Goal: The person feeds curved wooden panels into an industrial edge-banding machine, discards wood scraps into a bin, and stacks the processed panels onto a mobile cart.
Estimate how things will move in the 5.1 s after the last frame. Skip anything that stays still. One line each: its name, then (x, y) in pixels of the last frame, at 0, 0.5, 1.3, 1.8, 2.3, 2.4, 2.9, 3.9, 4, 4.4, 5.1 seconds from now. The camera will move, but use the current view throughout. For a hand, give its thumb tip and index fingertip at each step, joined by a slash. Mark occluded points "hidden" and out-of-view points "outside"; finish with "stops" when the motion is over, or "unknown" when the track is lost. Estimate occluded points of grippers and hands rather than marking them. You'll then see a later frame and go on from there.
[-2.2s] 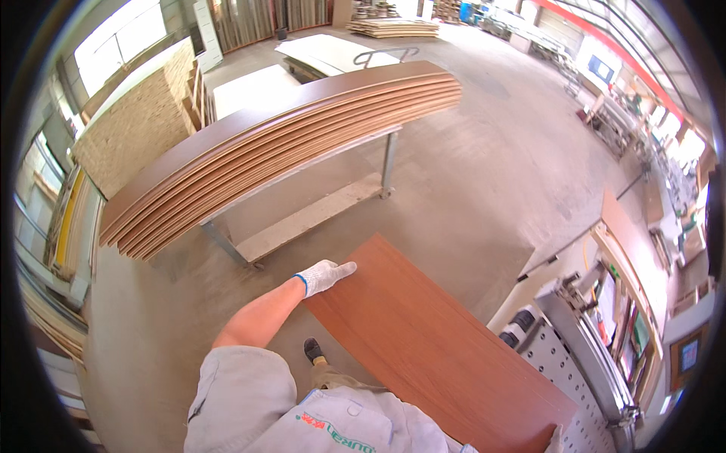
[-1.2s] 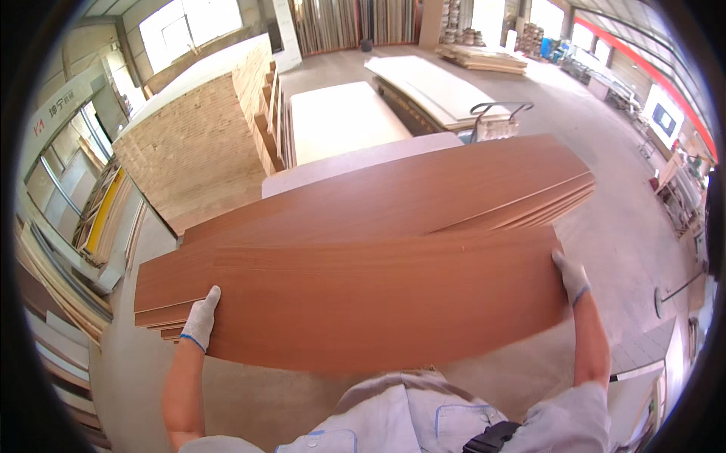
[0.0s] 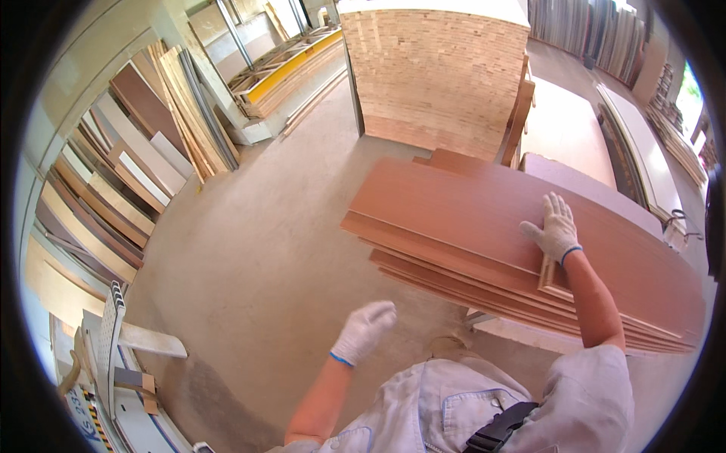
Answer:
long reddish-brown wood panels: (539, 183) (539, 183) (539, 183) (557, 230) (544, 219) (529, 219) (457, 191) (448, 202) (439, 188) (379, 131) (322, 196)
left hand: (397, 322)/(397, 314) (285, 340)/(284, 339) (372, 142)/(374, 143) (467, 191)/(464, 195) (483, 178)/(476, 185) (463, 179)/(458, 184) (445, 180)/(436, 192) (524, 196)/(512, 208) (520, 178)/(513, 196) (448, 153)/(437, 149) (387, 205)/(364, 206)
right hand: (525, 225)/(550, 197) (417, 220)/(445, 191) (360, 190)/(386, 195) (431, 203)/(431, 231) (425, 186)/(422, 203) (412, 187)/(412, 200) (288, 171)/(291, 180) (352, 165)/(329, 172) (344, 153)/(321, 157) (251, 115)/(241, 113) (195, 181)/(189, 184)

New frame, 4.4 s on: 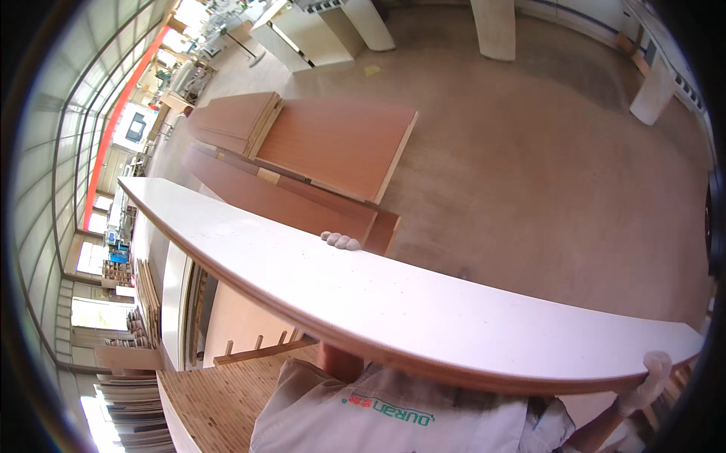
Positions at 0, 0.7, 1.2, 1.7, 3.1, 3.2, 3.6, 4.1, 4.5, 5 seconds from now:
long reddish-brown wood panels: (397, 311) (514, 79) outside outside outside outside outside outside outside outside
left hand: (314, 237)/(320, 236) (362, 117)/(380, 107) (396, 43)/(401, 46) (367, 21)/(370, 26) outside/(328, 6) outside/(332, 3) outside outside/(375, 1) outside/(362, 5) outside
right hand: (633, 362)/(651, 357) (681, 215)/(686, 210) (622, 60)/(634, 57) outside outside outside outside outside outside outside

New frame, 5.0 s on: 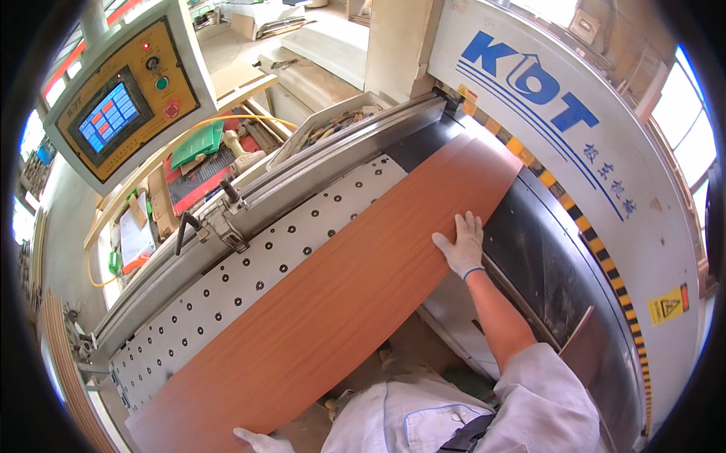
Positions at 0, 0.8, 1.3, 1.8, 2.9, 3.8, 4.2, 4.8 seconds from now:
long reddish-brown wood panels: (340, 289) (353, 306) (379, 252) (396, 244) (373, 206) (377, 196) (397, 175) (392, 176)
small dark brown scrap board: (582, 343) (582, 343) (582, 343) (582, 343) (582, 343) (582, 343) (582, 343) (551, 281)
left hand: (233, 430)/(245, 422) (210, 433)/(212, 442) (261, 366)/(260, 385) (239, 246)/(235, 260) (317, 316)/(272, 303) (306, 311)/(263, 291) (353, 256)/(341, 220) (358, 256)/(343, 214)
right hand: (436, 237)/(461, 216) (428, 267)/(446, 243) (439, 217)/(456, 202) (429, 221)/(451, 205) (406, 199)/(424, 185) (440, 192)/(459, 185) (531, 291)/(544, 285) (561, 288)/(577, 293)

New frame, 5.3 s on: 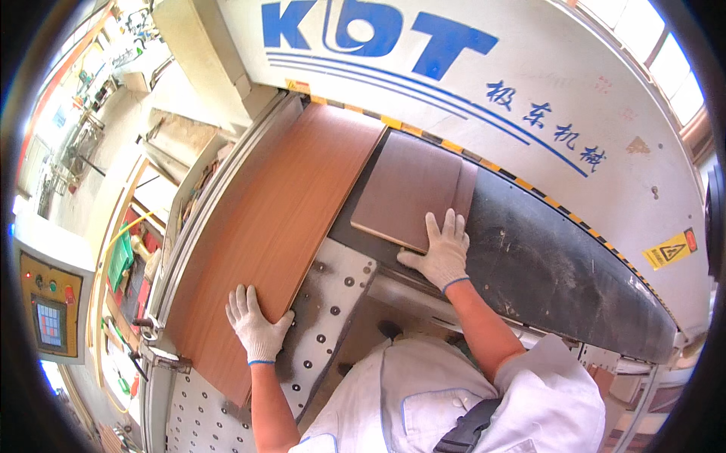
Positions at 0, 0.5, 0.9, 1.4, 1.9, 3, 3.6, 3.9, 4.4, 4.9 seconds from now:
long reddish-brown wood panels: (276, 221) (265, 234) (265, 233) (263, 245) (263, 245) (259, 245) (251, 252) (247, 258) (259, 247) (254, 248)
small dark brown scrap board: (414, 190) (408, 170) (412, 172) (415, 170) (408, 168) (399, 186) (401, 197) (401, 197) hidden hidden
left hand: (286, 317)/(250, 289) (287, 313)/(249, 286) (286, 310)/(249, 283) (175, 284)/(139, 274) (84, 267)/(65, 278) (281, 326)/(245, 311) (254, 378)/(229, 380) (259, 376)/(234, 376) (261, 365)/(229, 362) (260, 365)/(232, 362)
right hand: (406, 253)/(432, 217) (400, 211)/(428, 184) (401, 203)/(427, 176) (414, 204)/(430, 177) (409, 208)/(424, 180) (408, 207)/(424, 179) (341, 249)/(343, 207) (283, 268)/(288, 234) (294, 243)/(300, 217) (289, 246)/(294, 215)

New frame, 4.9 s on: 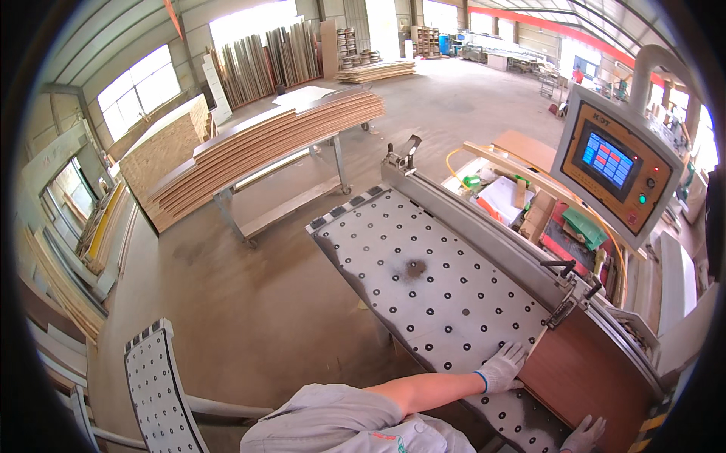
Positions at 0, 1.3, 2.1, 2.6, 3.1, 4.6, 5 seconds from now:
long reddish-brown wood panels: (590, 383) (590, 379) (589, 380) (589, 377) (584, 379) (456, 400) (510, 439)
left hand: (521, 385)/(523, 354) (521, 385)/(524, 353) (520, 385)/(522, 353) (519, 382)/(521, 350) (516, 380)/(515, 351) (342, 343)/(334, 354) (322, 343)/(331, 341)
right hand: (590, 416)/(603, 416) (591, 415)/(603, 417) (590, 415)/(602, 418) (589, 414)/(601, 415) (583, 414)/(599, 415) outside/(505, 438) outside

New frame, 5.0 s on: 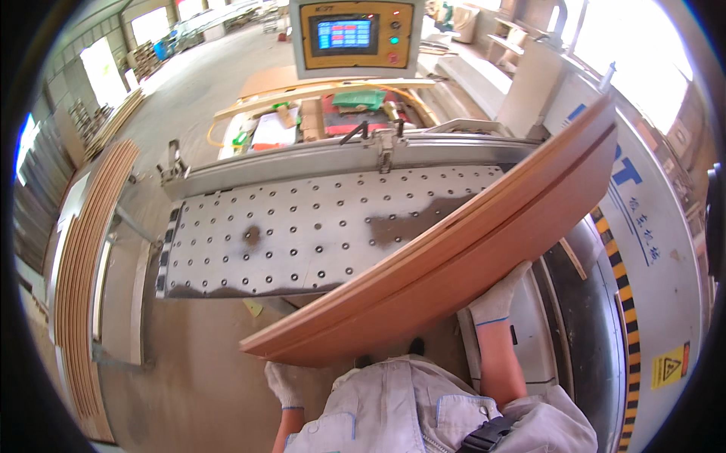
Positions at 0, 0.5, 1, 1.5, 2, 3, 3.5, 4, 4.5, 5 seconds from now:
long reddish-brown wood panels: (459, 266) (374, 282) (388, 284) (453, 220) (484, 211) (483, 194) (482, 196) (470, 199) (478, 206) (483, 201)
left hand: (266, 362)/(268, 354) (251, 332)/(261, 305) (255, 386)/(262, 365) (342, 294)/(337, 285) (405, 274)/(374, 248) (425, 241)/(405, 203) (437, 224)/(427, 201) (412, 233)/(398, 207) (422, 232)/(403, 207) (418, 222)/(403, 201)
right hand: (529, 261)/(502, 240) (343, 256)/(379, 237) (311, 262)/(331, 258) (413, 183)/(423, 189) (506, 210)/(517, 205) (514, 205)/(535, 202) (513, 212)/(533, 207) (551, 193)/(561, 199) (561, 200)/(574, 204) (567, 219)/(571, 219)

